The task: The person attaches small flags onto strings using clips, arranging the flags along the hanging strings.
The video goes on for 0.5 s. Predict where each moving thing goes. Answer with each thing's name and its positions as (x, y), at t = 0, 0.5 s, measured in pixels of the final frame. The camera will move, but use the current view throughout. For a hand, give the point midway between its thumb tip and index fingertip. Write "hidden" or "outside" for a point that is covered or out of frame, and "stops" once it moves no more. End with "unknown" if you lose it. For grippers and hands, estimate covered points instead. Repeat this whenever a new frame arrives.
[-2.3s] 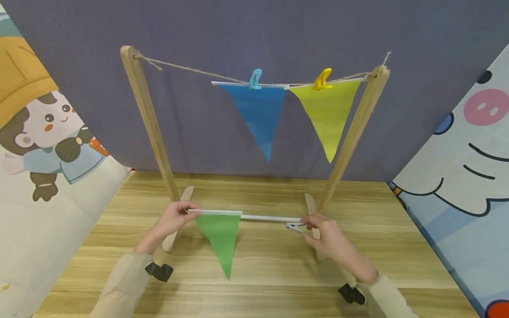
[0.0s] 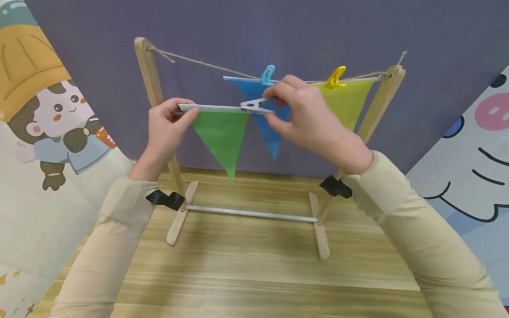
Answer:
green triangular flag: (224, 134) (221, 119)
white clothespin: (256, 106) (243, 82)
left hand: (198, 107) (190, 86)
right hand: (269, 104) (250, 76)

